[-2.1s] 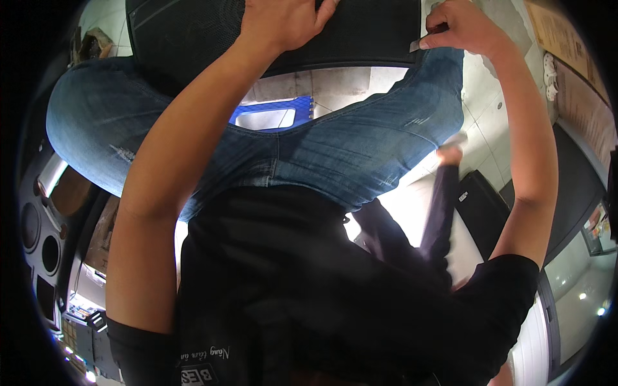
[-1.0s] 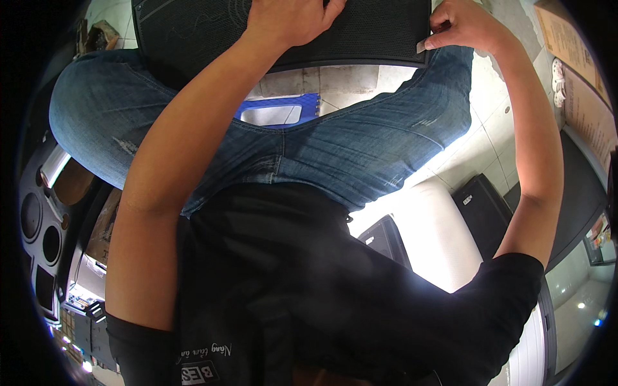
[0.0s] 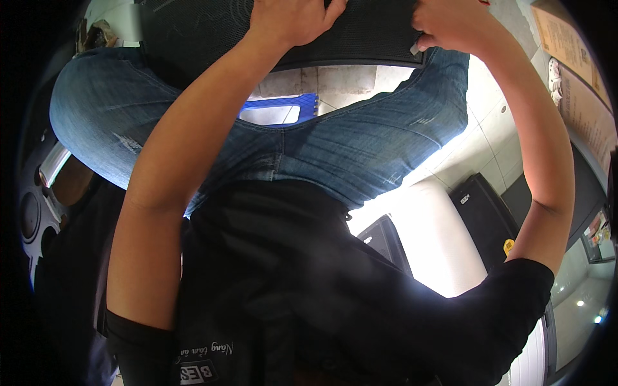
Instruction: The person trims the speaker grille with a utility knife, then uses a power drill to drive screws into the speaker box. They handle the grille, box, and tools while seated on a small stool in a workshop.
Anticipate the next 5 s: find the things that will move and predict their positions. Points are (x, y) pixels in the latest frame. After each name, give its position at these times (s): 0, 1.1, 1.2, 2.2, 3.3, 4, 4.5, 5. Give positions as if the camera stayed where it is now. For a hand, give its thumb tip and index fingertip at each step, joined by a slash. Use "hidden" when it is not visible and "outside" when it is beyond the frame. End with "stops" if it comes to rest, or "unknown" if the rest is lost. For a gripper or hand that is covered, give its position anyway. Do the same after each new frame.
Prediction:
red and black utility knife: (428, 35) (365, 58) (366, 58) (369, 62) (374, 74) (380, 84) (386, 88) (398, 94)
left hand: outside (355, 70)/(342, 88) (357, 69)/(343, 87) (373, 62)/(345, 76) outside stops
right hand: (430, 40)/(449, 27) (371, 59)/(351, 54) (372, 58)/(352, 54) (389, 50)/(358, 65) (400, 56)/(375, 63) (399, 60)/(383, 71) (403, 64)/(386, 77) (408, 65)/(393, 78)

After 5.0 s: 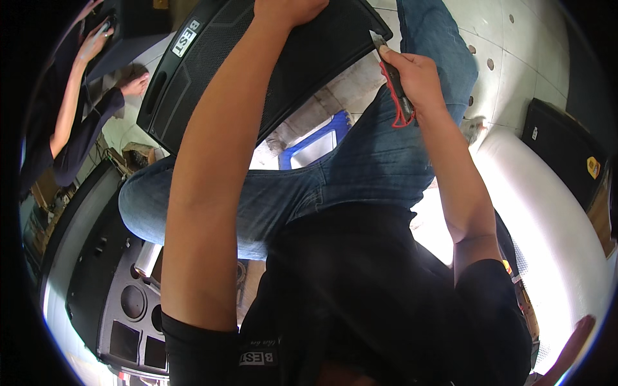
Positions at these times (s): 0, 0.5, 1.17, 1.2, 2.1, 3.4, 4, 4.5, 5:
red and black utility knife: (392, 80) (383, 85) (409, 88) (409, 89) (424, 85) (423, 86) (417, 87) (421, 83) (430, 81)
right hand: (381, 50)/(380, 68) (378, 55)/(371, 71) (393, 60)/(395, 78) (394, 60)/(396, 79) (402, 57)/(408, 75) (401, 56)/(411, 78) (400, 55)/(406, 76) (400, 53)/(410, 73) (403, 53)/(418, 69)

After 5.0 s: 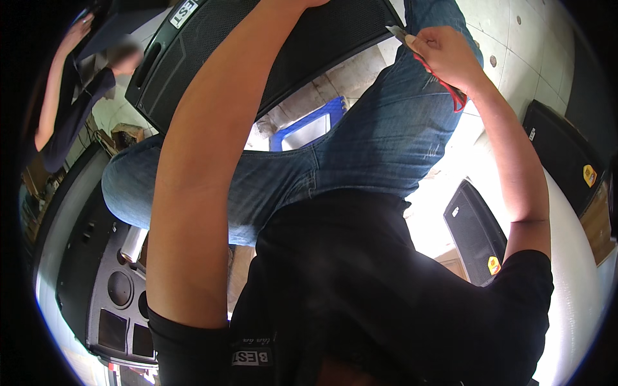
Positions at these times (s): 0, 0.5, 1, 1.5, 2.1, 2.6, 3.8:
red and black utility knife: (433, 69) (442, 60) (445, 50) (440, 53) (430, 14) (415, 3) (356, 37)
left hand: outside outside outside outside outside outside (343, 74)/(351, 71)
right hand: (406, 38)/(420, 55) (409, 33)/(427, 53) (415, 29)/(433, 47) (412, 32)/(425, 45) (415, 17)/(424, 17) (412, 13)/(421, 4) (374, 14)/(363, 28)

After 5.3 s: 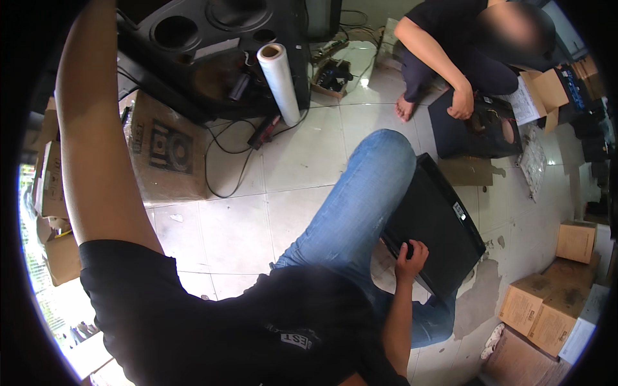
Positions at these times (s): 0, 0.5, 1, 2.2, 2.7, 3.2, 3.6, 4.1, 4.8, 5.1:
right hand: (406, 245)/(412, 241) (410, 250)/(416, 248) (442, 280)/(445, 283) (438, 293)/(438, 298) (436, 298)/(437, 300) (443, 299)/(441, 301) (442, 299)/(441, 300) (445, 302)/(442, 302) (439, 298)/(438, 300) (439, 296)/(437, 298)

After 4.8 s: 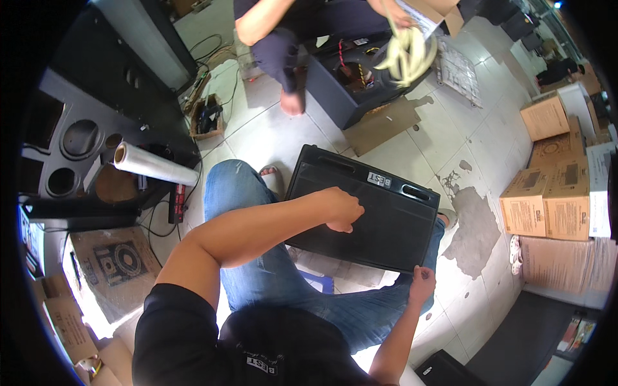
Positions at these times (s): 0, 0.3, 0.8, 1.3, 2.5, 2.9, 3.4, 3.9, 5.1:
left hand: (348, 231)/(352, 214) (345, 231)/(353, 213) (346, 231)/(353, 214) (348, 228)/(356, 210) (365, 233)/(375, 218) (350, 238)/(357, 223) (358, 236)/(355, 226) (356, 239)/(344, 226) (356, 236)/(352, 228)
right hand: (418, 268)/(420, 270) (417, 267)/(417, 269) (418, 267)/(418, 268) (376, 233)/(400, 228) (408, 223)/(410, 226) (366, 215)/(372, 226) (372, 214)/(369, 228) (372, 213)/(371, 228) (357, 213)/(364, 224)

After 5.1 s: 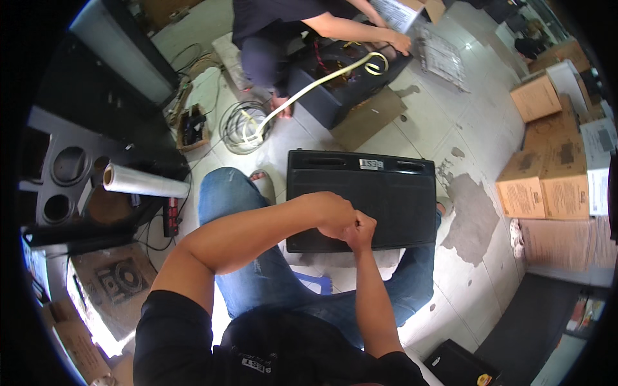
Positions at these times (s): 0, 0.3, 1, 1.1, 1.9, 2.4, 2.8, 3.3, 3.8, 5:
left hand: (346, 239)/(342, 231) (346, 236)/(347, 229) (360, 227)/(363, 218) (360, 226)/(364, 217) (319, 207)/(312, 201) (289, 226)/(290, 225) (290, 255)/(292, 245) (289, 252)/(297, 243) (287, 249)/(293, 239) (301, 256)/(301, 243)
right hand: (348, 213)/(355, 224) (349, 217)/(352, 218) (347, 208)/(347, 207) (345, 207)/(345, 207) (334, 212)/(348, 225) (331, 217)/(342, 230) (333, 216)/(343, 227) (342, 211)/(351, 223) (341, 211)/(347, 221) (306, 246)/(304, 246)

